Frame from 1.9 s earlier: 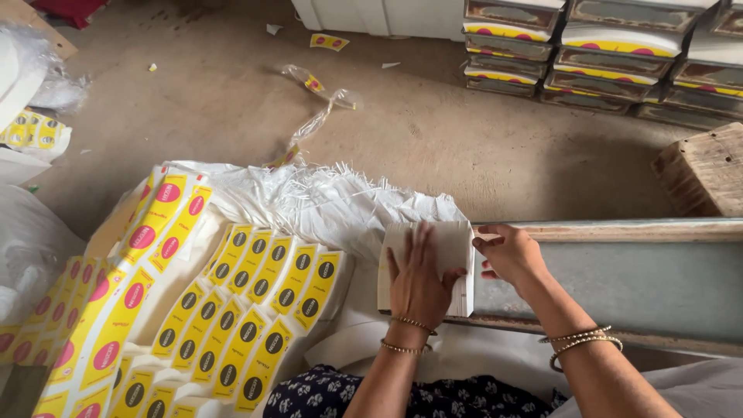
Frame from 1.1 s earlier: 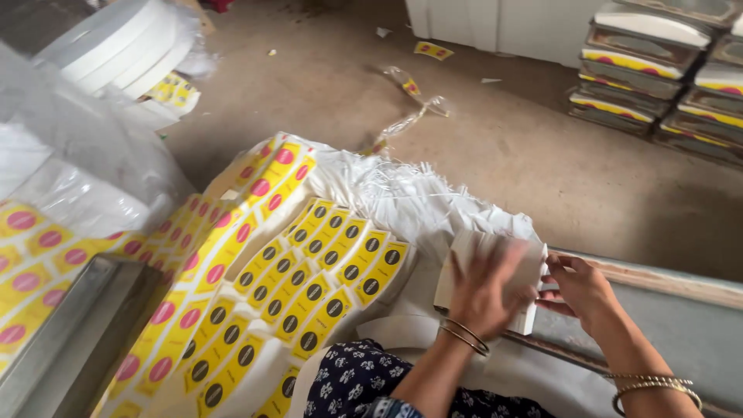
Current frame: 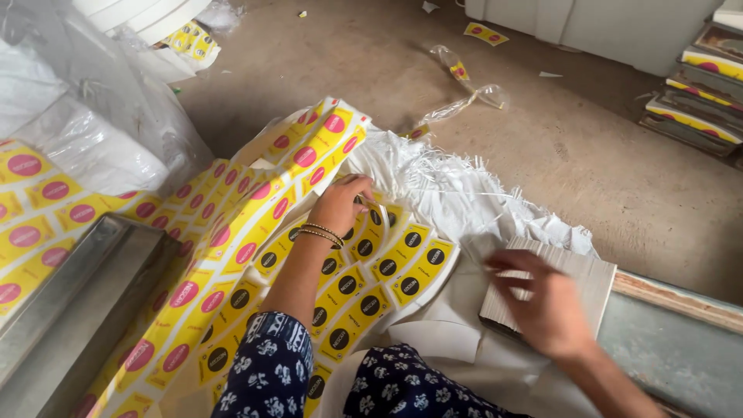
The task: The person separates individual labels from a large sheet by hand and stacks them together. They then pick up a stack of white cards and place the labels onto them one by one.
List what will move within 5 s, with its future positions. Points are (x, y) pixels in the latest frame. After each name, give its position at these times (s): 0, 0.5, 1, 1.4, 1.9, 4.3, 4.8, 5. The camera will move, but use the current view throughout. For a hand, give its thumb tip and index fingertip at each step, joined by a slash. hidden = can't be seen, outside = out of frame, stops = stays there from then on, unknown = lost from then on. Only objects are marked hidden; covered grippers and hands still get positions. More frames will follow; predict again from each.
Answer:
yellow label sheet with pink circles: (226, 250) (209, 247) (224, 260) (224, 260) (221, 257) (222, 247) stops
bunch of yellow labels with black circles: hidden (335, 226) (340, 225) (331, 227) (330, 224) (742, 370) (733, 375) (736, 372)
left hand: (365, 212)/(370, 194) (294, 234)/(285, 214) (312, 248)/(286, 238) (313, 249)/(287, 239) (307, 253)/(284, 234) unknown
right hand: (501, 272)/(496, 254) (347, 228)/(347, 220) (341, 200)/(357, 199) (329, 194)/(354, 185) (315, 195)/(327, 186) outside outside outside

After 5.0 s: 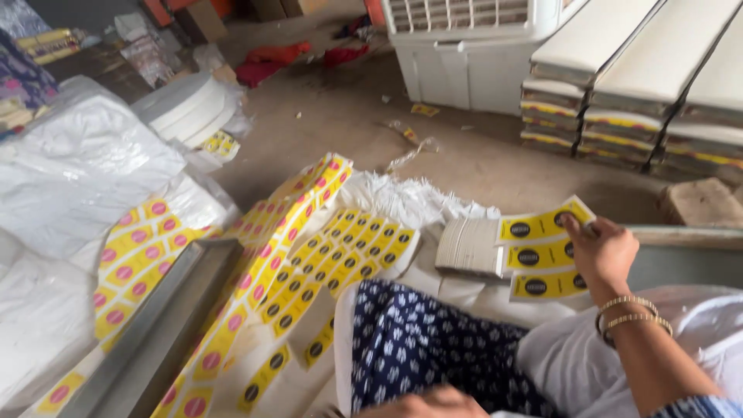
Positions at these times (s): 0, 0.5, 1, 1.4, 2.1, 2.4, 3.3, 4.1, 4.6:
bunch of yellow labels with black circles: (548, 253) (542, 250) (436, 288) (428, 302) (442, 300) (465, 300) (431, 289) (384, 288) (471, 297)
right hand: (563, 218)/(582, 237) (550, 211)/(569, 223) (426, 256)/(424, 238) (450, 302)/(451, 300) (473, 295)/(469, 300) (477, 326)/(486, 315) (457, 278)/(458, 272) (550, 252)/(532, 250) (488, 273)/(469, 282)

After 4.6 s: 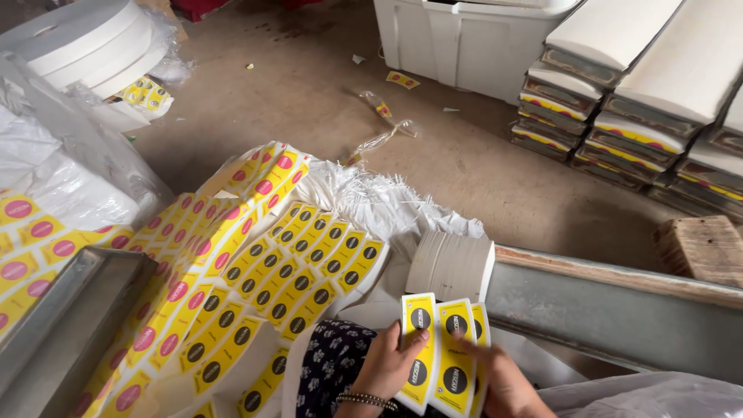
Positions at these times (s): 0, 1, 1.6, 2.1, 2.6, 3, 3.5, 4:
bunch of yellow labels with black circles: (443, 354) (458, 345) (453, 345) (431, 340) (449, 340) (325, 392) (308, 398) (307, 402)
left hand: (430, 333)/(425, 337) (428, 332)/(415, 335) (427, 334)/(410, 348) (385, 320)/(377, 311) (431, 332)/(409, 287) (313, 412)/(306, 370) outside/(282, 395) outside/(238, 385)
right hand: (466, 323)/(442, 330) (463, 333)/(469, 319) (462, 335)/(460, 331) (484, 320)/(479, 323) (453, 338)/(457, 309) (333, 415)/(338, 374) outside/(299, 372) (336, 416)/(317, 370)

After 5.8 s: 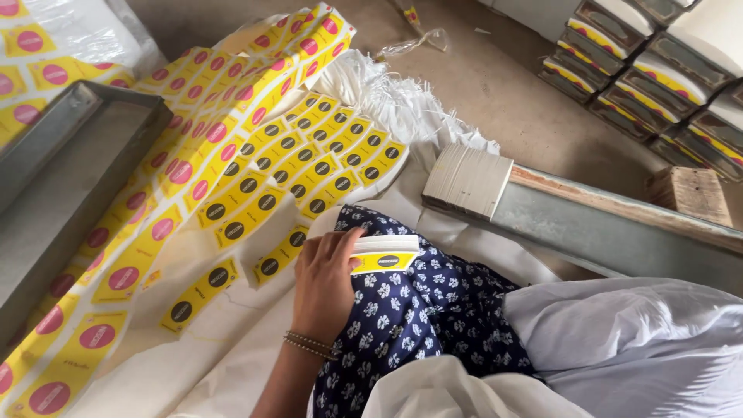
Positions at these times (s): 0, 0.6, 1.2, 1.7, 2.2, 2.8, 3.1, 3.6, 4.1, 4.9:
bunch of yellow labels with black circles: (381, 253) (387, 245) (361, 287) (404, 309) (356, 251) (360, 233) (480, 173) (532, 177) (533, 168) (521, 166)
left hand: (351, 260)/(357, 229) (355, 260)/(361, 230) (350, 268)/(356, 241) (383, 272)/(395, 244) (354, 252)/(354, 222) (350, 246)/(346, 215) (438, 171)/(435, 143) (513, 167)/(518, 155) (514, 213)/(520, 166) (354, 158)/(330, 145)

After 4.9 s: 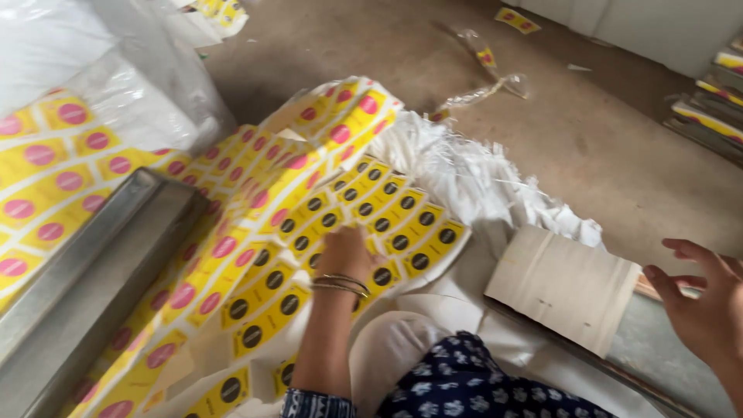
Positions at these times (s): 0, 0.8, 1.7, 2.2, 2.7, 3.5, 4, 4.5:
stack of yellow labels with black circles: (374, 286) (380, 295) (436, 254) (397, 311) (358, 367) outside (709, 322) (654, 301)
left hand: (391, 252)/(367, 233) (364, 260)/(375, 246) (334, 275)/(341, 246) unknown
right hand: (645, 271)/(668, 246) (383, 277)/(390, 277) (444, 247)/(442, 244) unknown

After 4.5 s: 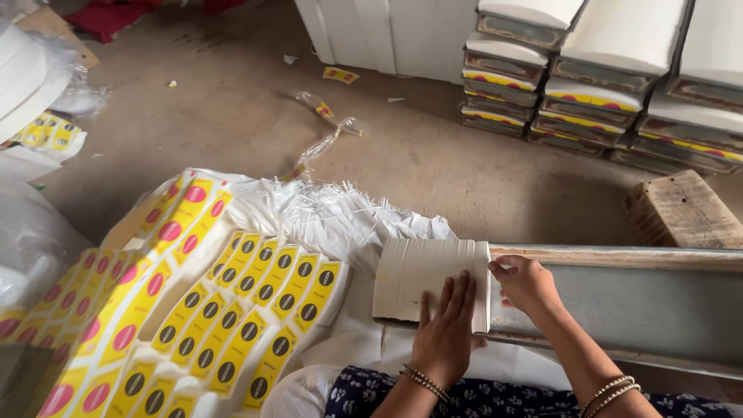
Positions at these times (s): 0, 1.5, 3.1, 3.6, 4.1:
stack of yellow labels with black circles: (267, 372) (267, 372) (267, 372) (267, 372) (306, 341)
left hand: (484, 331)/(466, 272) (506, 311)/(474, 255) (306, 342)/(286, 319) outside outside
right hand: (490, 265)/(495, 266) (490, 272)/(497, 254) (499, 255)/(512, 238) unknown

